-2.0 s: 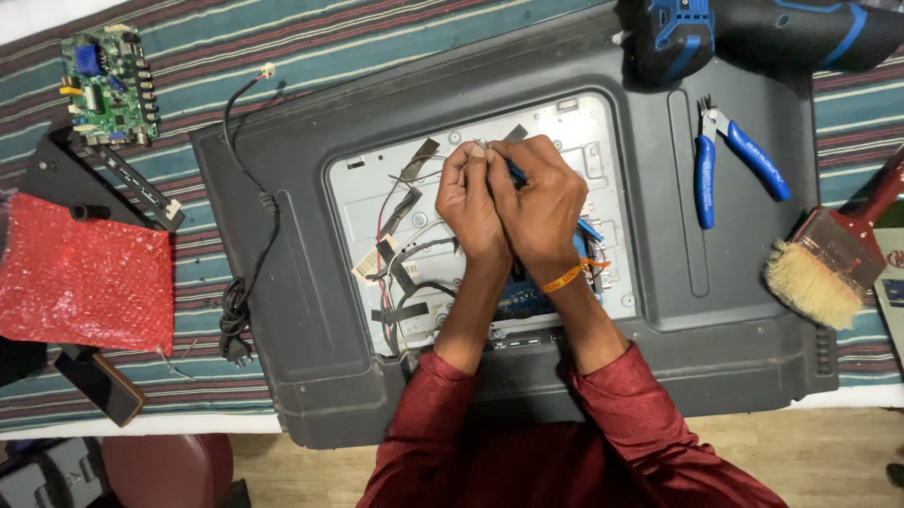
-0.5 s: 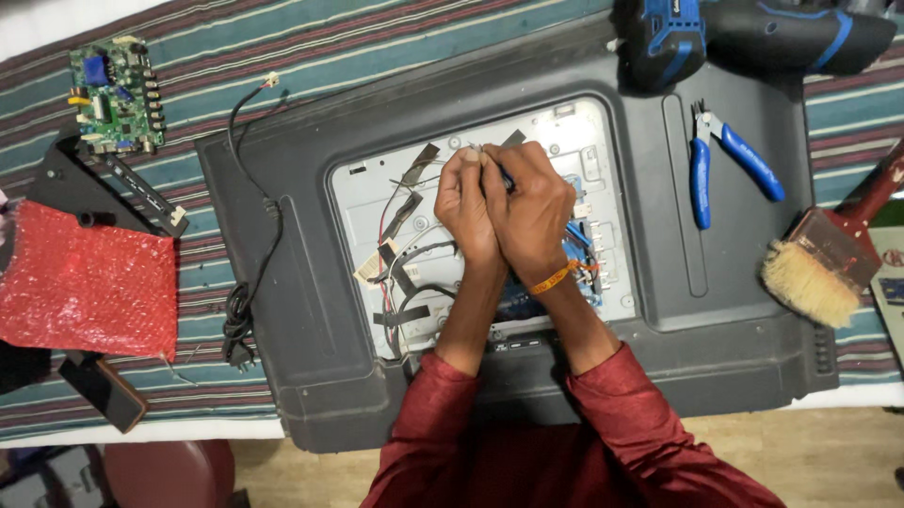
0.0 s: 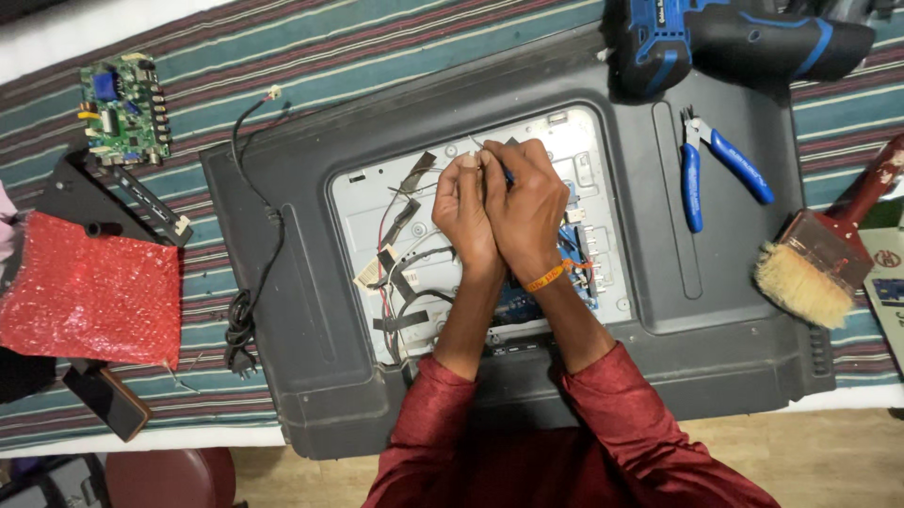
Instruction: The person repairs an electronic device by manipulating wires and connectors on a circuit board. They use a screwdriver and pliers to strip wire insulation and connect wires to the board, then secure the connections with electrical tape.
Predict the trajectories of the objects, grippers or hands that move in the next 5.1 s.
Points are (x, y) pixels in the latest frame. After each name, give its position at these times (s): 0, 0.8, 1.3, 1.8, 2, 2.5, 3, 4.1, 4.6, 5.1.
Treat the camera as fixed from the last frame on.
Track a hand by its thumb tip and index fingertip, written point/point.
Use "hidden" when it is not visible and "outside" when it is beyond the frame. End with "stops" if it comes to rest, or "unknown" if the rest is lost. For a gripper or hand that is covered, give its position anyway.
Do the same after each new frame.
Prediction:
blue-handled thin screwdriver: (523, 193) (877, 167) (863, 170) (863, 168) (867, 166) (875, 164) (870, 172) (861, 179) (841, 204) (841, 204)
thin grey wires: (473, 155) (510, 181) (523, 189) (530, 191) (531, 195) (530, 194) (527, 195) (510, 194) (480, 175) (480, 175)
left hand: (468, 161)/(474, 155) (515, 177)/(516, 170) (520, 186)/(524, 178) (528, 182)/(531, 174) (527, 184)/(529, 177) (530, 188)/(535, 179) (529, 178)/(530, 175) (523, 193)/(519, 178) (425, 256)/(414, 236) (442, 277)/(439, 255)
right hand: (490, 155)/(489, 144) (859, 153)/(867, 133) (827, 153)/(840, 140) (825, 152)/(838, 139) (828, 150)/(839, 140) (828, 147)/(843, 137) (825, 148)/(836, 137) (823, 144)/(832, 134) (645, 262)/(654, 243) (527, 306)/(529, 298)

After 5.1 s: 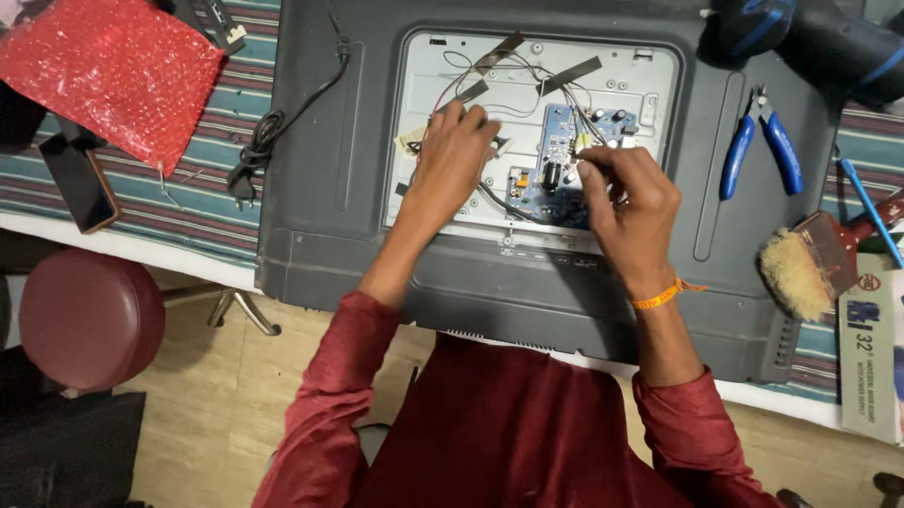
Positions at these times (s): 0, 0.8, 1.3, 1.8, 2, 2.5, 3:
black cable with white connector: (493, 140) (508, 167) (503, 177) stops
left hand: (490, 149)/(497, 124) (478, 166)/(497, 153) (491, 221)/(484, 192) (498, 223)/(489, 200) (499, 223)/(491, 197) (502, 228)/(498, 196) (511, 232)/(500, 216)
right hand: (585, 166)/(590, 157) (518, 178)/(520, 159) (526, 196)/(524, 183) (523, 199)/(523, 187) (522, 197)/(523, 185) (530, 195)/(528, 191) (530, 203)/(532, 194)

